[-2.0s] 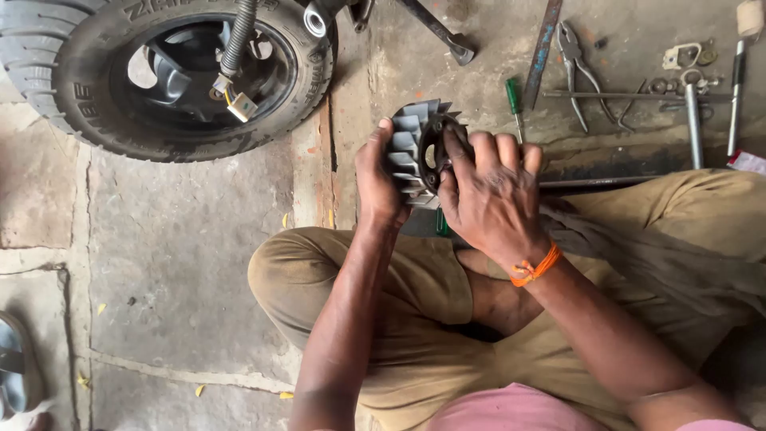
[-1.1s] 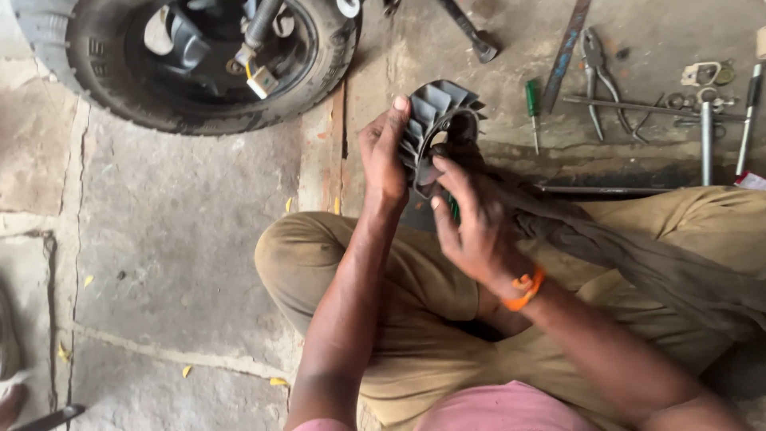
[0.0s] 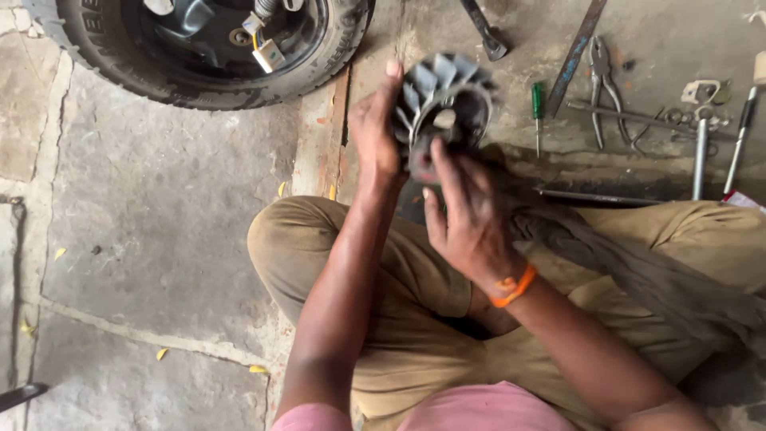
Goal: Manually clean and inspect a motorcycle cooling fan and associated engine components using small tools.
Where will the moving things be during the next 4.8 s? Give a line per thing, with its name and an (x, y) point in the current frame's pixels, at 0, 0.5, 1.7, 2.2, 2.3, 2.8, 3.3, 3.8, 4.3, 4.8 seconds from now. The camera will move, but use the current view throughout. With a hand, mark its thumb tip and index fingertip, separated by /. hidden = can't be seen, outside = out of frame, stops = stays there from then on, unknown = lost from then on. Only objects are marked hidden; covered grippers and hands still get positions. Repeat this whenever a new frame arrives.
grey finned cooling fan: (443, 110) (434, 114) (443, 112) (446, 107) (448, 108) (441, 111) (443, 110) (450, 93) (422, 78) (443, 76)
dark grey-brown rag: (586, 245) (595, 247) (616, 278) (525, 213) (522, 208) (623, 274) (503, 204) (483, 200) (587, 273) (502, 211)
left hand: (389, 71)/(400, 116) (379, 81)/(407, 111) (400, 68)/(423, 116) (392, 66)/(421, 108) (390, 71)/(425, 103) (392, 70)/(423, 108) (375, 63)/(405, 105) (391, 98)/(433, 53) (433, 114)/(400, 72) (414, 94)/(397, 40)
right hand: (429, 190)/(438, 143) (434, 173)/(442, 145) (473, 167)/(461, 119) (532, 157)/(514, 146) (540, 127)/(532, 108) (493, 160)/(477, 143) (513, 161)/(522, 121) (478, 134)/(486, 119) (440, 162)/(453, 121) (507, 163)/(502, 155)

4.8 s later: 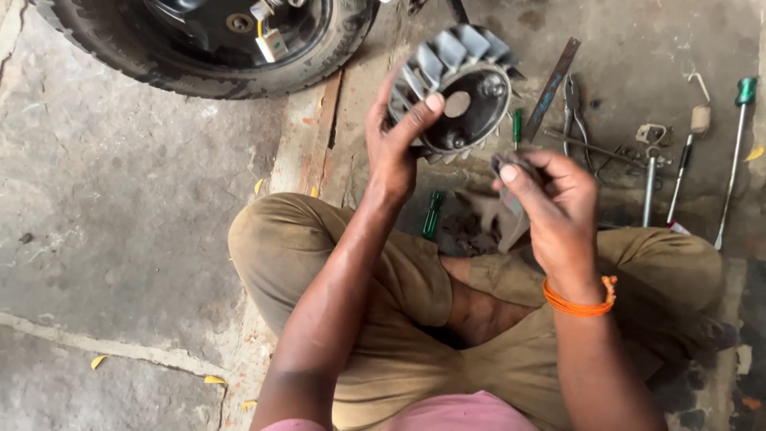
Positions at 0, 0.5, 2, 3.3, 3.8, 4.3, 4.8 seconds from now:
grey finned cooling fan: (456, 93) (452, 110) (441, 119) (426, 99) (426, 121) (430, 129) (429, 89)
dark grey-brown rag: (500, 215) (590, 276) (587, 282) (475, 210) (472, 221) (597, 276) (499, 244)
left hand: (434, 105)/(414, 58) (393, 85)/(411, 124) (377, 73)/(402, 131) (319, 91)/(397, 97) (341, 83)/(388, 118) (390, 84)/(409, 112) (411, 45)/(405, 66)
right hand: (507, 174)/(502, 166) (445, 185)/(428, 160) (424, 169)/(422, 159) (463, 160)/(475, 153) (471, 160)/(444, 148) (459, 146)/(451, 111) (513, 190)/(505, 194)

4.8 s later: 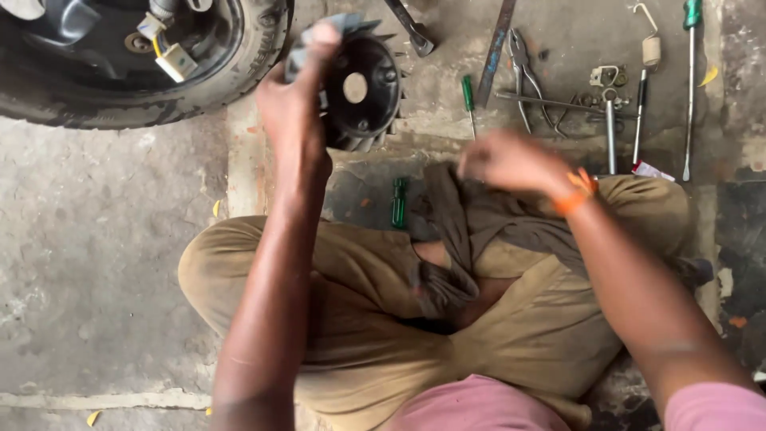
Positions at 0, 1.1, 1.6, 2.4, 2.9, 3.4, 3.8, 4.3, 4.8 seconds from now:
grey finned cooling fan: (349, 84) (388, 81) (394, 91) (409, 100) (409, 104) (403, 118) (405, 122) (403, 135) (397, 119)
small green-handled screwdriver: (469, 103) outside outside outside outside (441, 11) (422, 10) (422, 15) (428, 7)
left hand: (311, 41)/(319, 60) (340, 56)/(356, 57) (342, 62)/(359, 67) (354, 58)/(382, 75) (360, 51)/(388, 76) (320, 24)/(380, 84) (329, 21)/(387, 91) (337, 21)/(395, 101) (329, 21)/(398, 90)
right hand: (469, 169)/(461, 174) (489, 22)/(514, 15) (458, 35)/(480, 25) (467, 19)/(484, 10) (465, 33)/(476, 35) (461, 45)/(474, 40) (455, 43)/(468, 38) (447, 44)/(472, 28) (434, 44)/(462, 26)

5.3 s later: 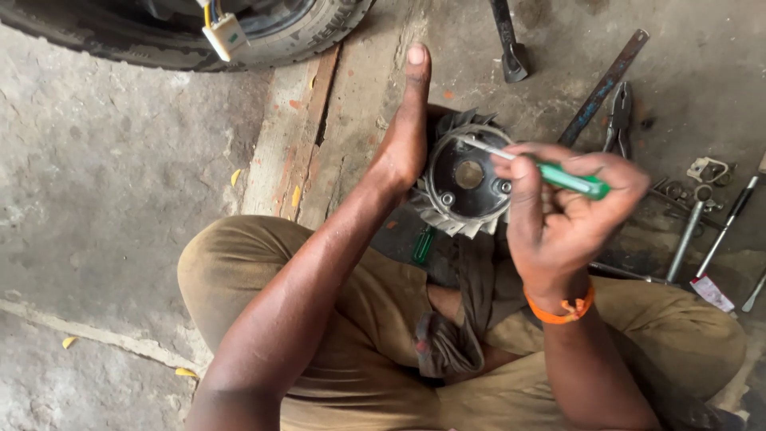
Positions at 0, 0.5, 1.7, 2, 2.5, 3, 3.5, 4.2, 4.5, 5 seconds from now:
grey finned cooling fan: (467, 175) (472, 169) (479, 149) (478, 145) (476, 139) (473, 134) (462, 127) (443, 105) (435, 99) (429, 92)
small green-handled screwdriver: (541, 170) (535, 177) (560, 152) (554, 160) (542, 157) (555, 157) (610, 144) (573, 161) (523, 177) (514, 189)
left hand: (411, 60)/(463, 120) (407, 66)/(464, 114) (451, 87)/(462, 109) (444, 86)/(458, 104) (442, 85)/(451, 98) (440, 84)/(442, 90) (429, 74)/(435, 85) (400, 50)/(411, 60) (389, 48)/(397, 56) (379, 47)/(389, 52)
right hand: (529, 156)/(577, 161) (537, 158)/(572, 166) (563, 138)/(606, 137) (540, 146)/(588, 156) (544, 146)/(581, 154) (556, 136)/(589, 153) (584, 127)/(626, 140) (542, 144)/(578, 162) (506, 166)/(546, 176) (491, 182)/(500, 178)

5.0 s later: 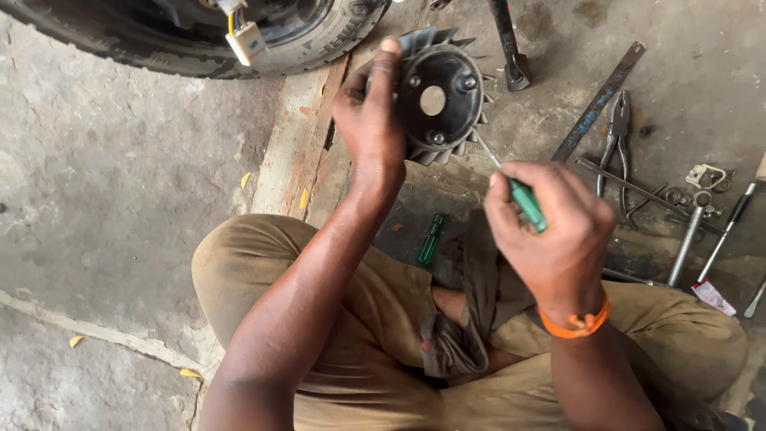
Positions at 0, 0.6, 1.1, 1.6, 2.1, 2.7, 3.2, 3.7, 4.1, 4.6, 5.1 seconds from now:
grey finned cooling fan: (434, 97) (446, 101) (452, 106) (457, 102) (466, 121) (472, 127) (472, 122) (447, 152) (470, 152) (481, 137) (468, 132)
small green-handled screwdriver: (513, 186) (538, 157) (535, 155) (518, 178) (483, 207) (476, 223) (483, 217) (491, 151) (510, 115) (555, 107) (537, 117)
left hand: (389, 52)/(397, 59) (397, 56)/(411, 63) (404, 60)/(415, 68) (384, 60)/(414, 80) (355, 68)/(436, 79) (368, 64)/(457, 90) (367, 59)/(458, 90) (448, 74)/(435, 100) (463, 92)/(444, 78) (469, 181)/(454, 102) (443, 169)/(461, 88)
right hand: (492, 179)/(501, 175) (497, 164)/(497, 153) (506, 157)/(506, 153) (500, 167)/(504, 158) (460, 179)/(465, 175) (459, 191)/(462, 181) (462, 185)/(469, 187) (466, 142)/(471, 140) (493, 130)/(495, 131) (541, 99)/(538, 98) (524, 114)/(534, 109)

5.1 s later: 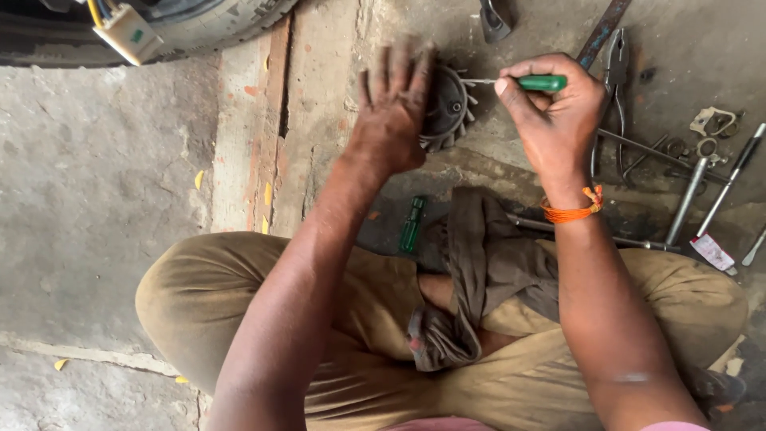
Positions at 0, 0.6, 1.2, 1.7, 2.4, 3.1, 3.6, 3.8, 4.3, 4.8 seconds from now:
small green-handled screwdriver: (521, 83) (482, 99) (469, 119) (463, 124) (471, 126) (458, 105) (492, 109) (484, 130) (474, 112) (464, 107)
left hand: (409, 144)/(421, 41) (447, 153)/(394, 47) (448, 151)/(409, 51) (448, 149)/(408, 51) (454, 153)/(412, 58) (454, 147)/(418, 60) (463, 157)/(417, 58) stops
right hand: (504, 80)/(516, 73) (487, 111)/(492, 95) (476, 129)/(475, 118) (473, 136)/(473, 130) (470, 134)/(472, 117) (463, 135)/(470, 137) (494, 130)/(491, 115) (481, 131)/(485, 113) (481, 137)/(479, 120) (485, 128)/(475, 112)

